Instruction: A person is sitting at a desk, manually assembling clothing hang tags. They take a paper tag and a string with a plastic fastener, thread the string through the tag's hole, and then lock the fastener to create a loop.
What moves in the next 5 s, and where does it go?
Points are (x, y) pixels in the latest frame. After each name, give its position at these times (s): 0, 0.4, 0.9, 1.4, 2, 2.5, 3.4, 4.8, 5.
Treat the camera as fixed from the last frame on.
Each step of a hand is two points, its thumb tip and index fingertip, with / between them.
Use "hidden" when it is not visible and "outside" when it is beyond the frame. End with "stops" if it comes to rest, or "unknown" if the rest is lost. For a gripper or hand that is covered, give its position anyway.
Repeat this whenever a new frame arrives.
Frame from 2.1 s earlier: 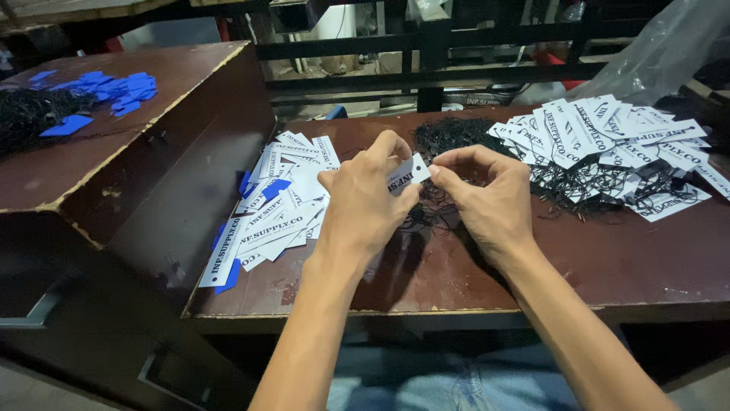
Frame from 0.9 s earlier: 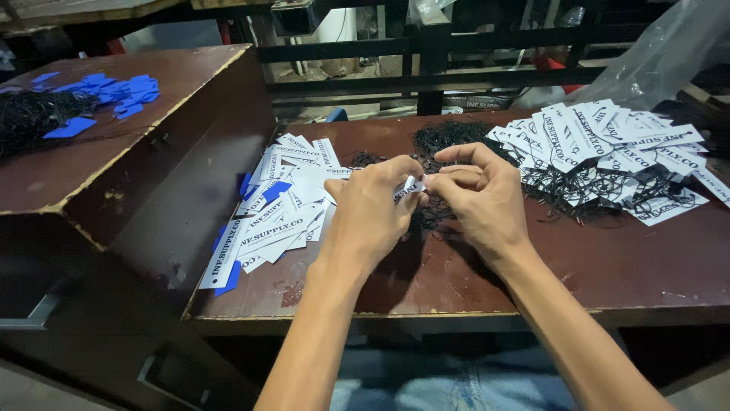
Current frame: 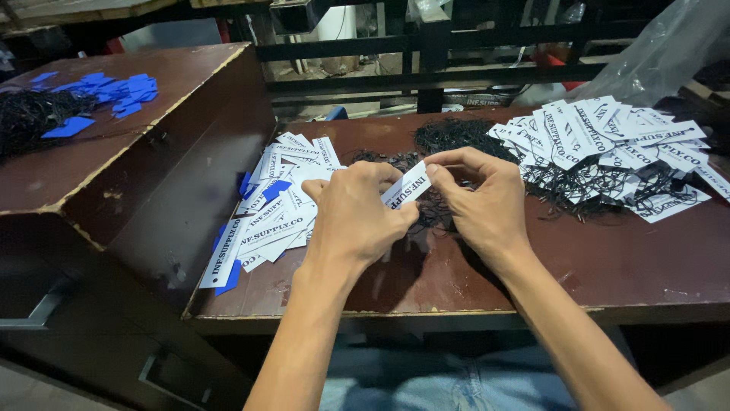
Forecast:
white paper hang tag: (406, 186) (389, 183) (333, 168) (308, 160) (307, 165) (342, 153) (404, 147) (587, 126) (592, 125)
black string with plastic fastener: (427, 166) (433, 162) (404, 157) (391, 155) (383, 160) (387, 186) (409, 166) hidden hidden
left hand: (414, 205)/(402, 181) (394, 206)/(379, 182) (335, 188)/(322, 169) (314, 177)/(291, 160) (328, 158)/(311, 156) (341, 144)/(340, 143) (415, 146)/(419, 132) (367, 210)/(371, 214) (351, 210)/(358, 213)
right hand: (430, 168)/(427, 158) (451, 155)/(447, 151) (455, 152)/(449, 150) (455, 154)/(448, 150) (443, 149)/(437, 147) (414, 191)/(404, 192) (418, 183)/(431, 179) (584, 145)/(615, 132) (564, 144)/(578, 138)

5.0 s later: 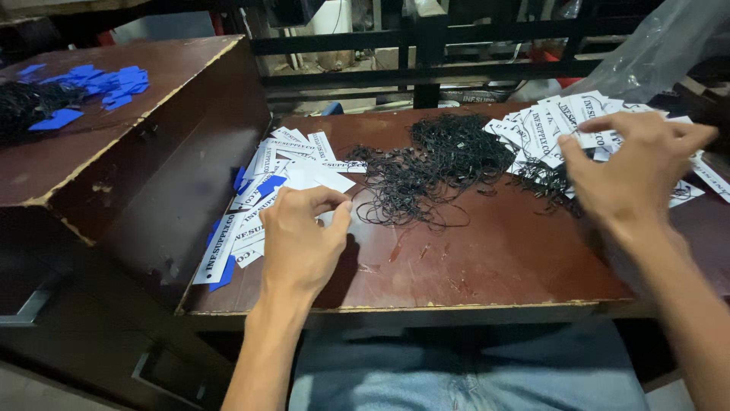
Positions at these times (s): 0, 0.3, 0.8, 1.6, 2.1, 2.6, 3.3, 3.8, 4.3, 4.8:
black string with plastic fastener: hidden hidden (399, 162) (403, 165) (413, 161) (412, 152) (422, 170) (435, 174) (415, 189) (415, 196)
left hand: (346, 205)/(354, 208) (361, 217)/(363, 203) (389, 178)/(387, 161) (363, 166)/(360, 143) (400, 181)/(404, 166) (365, 186)/(376, 185) (415, 174)/(422, 178) (408, 234)/(413, 243) (361, 219)/(367, 218) (410, 199)/(411, 193)
right hand: (561, 138)/(574, 131) (445, 177)/(440, 170) (406, 155)/(405, 159) (440, 161)/(437, 158) (418, 126)/(413, 140) (448, 117)/(448, 115) (411, 139)/(399, 181) (460, 102)/(450, 110) (465, 162)/(478, 151) (411, 209)/(400, 188)

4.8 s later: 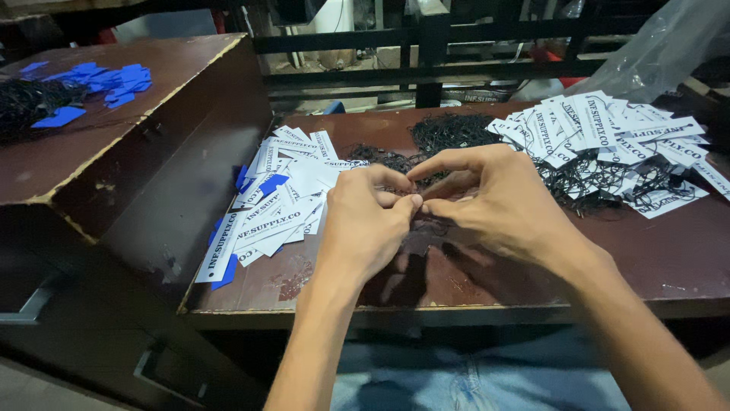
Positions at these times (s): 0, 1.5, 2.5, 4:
white paper hang tag: hidden (328, 168) (395, 194) (410, 205)
black string with plastic fastener: (417, 196) (412, 191) (406, 183) (431, 172)
left hand: (412, 199)/(414, 193) (339, 174)/(321, 166) (393, 232)/(412, 181) (440, 204)/(434, 158)
right hand: (414, 209)/(403, 188) (421, 199)/(412, 192) (414, 195)/(406, 194) (421, 188)/(421, 180)

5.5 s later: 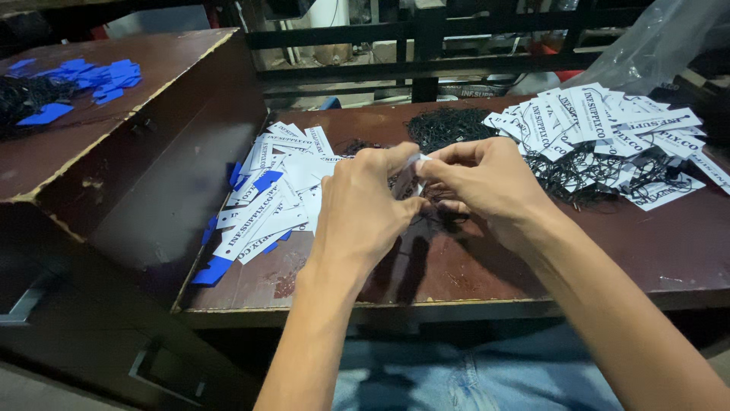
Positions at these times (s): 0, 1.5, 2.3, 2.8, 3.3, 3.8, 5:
white paper hang tag: (413, 174) (340, 157) (384, 129) (387, 140) (375, 119) (489, 115) hidden
black string with plastic fastener: (420, 163) (430, 111) (412, 115) (398, 125) (379, 123) (493, 120) hidden
left hand: (419, 205)/(424, 158) (340, 182)/(323, 139) (385, 153)/(391, 137) (381, 144)/(389, 149) (371, 119)/(373, 124) (379, 163)/(377, 160) (381, 184)/(385, 188)
right hand: (414, 173)/(417, 171) (515, 63)/(508, 76) (430, 120)/(424, 119) (405, 119)/(404, 118) (403, 167)/(407, 171) (521, 147)/(517, 145) (494, 156)/(494, 147)

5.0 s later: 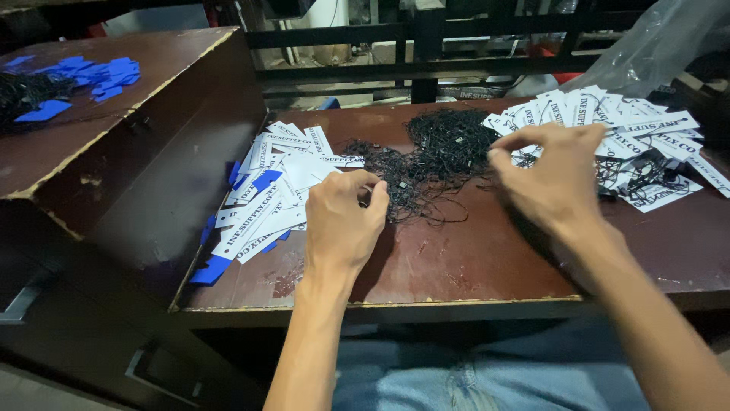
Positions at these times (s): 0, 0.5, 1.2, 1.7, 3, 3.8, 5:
black string with plastic fastener: hidden hidden (384, 174) (445, 162) (446, 135) (451, 150) (437, 154)
left hand: (380, 183)/(384, 187) (372, 184)/(374, 182) (373, 189)/(378, 177) (318, 186)/(321, 178) (373, 173)/(304, 127) (311, 165)/(303, 151) (383, 153)/(383, 151)
right hand: (492, 157)/(493, 147) (417, 177)/(413, 165) (398, 179)/(388, 170) (458, 174)/(449, 151) (460, 107)/(445, 111) (442, 146)/(448, 138) (436, 158)/(438, 147)

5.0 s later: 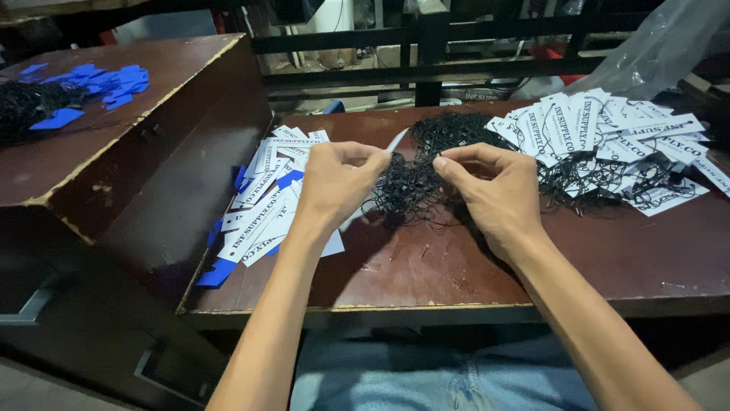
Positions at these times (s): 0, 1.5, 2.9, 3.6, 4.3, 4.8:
white paper hang tag: (376, 171) (424, 168) (422, 171) (356, 153) (320, 161) (342, 175)
black string with plastic fastener: (439, 160) (447, 162) (441, 156) (411, 151) (388, 149) (391, 177)
left hand: (386, 158)/(386, 157) (443, 177)/(429, 146) (434, 187)/(433, 153) (373, 169)/(364, 143) (327, 168)/(302, 149) (340, 165)/(318, 155)
right hand: (438, 164)/(441, 153) (439, 165)/(443, 158) (440, 158)/(441, 166) (453, 150)/(445, 155) (454, 154)/(447, 155) (436, 182)/(425, 189)

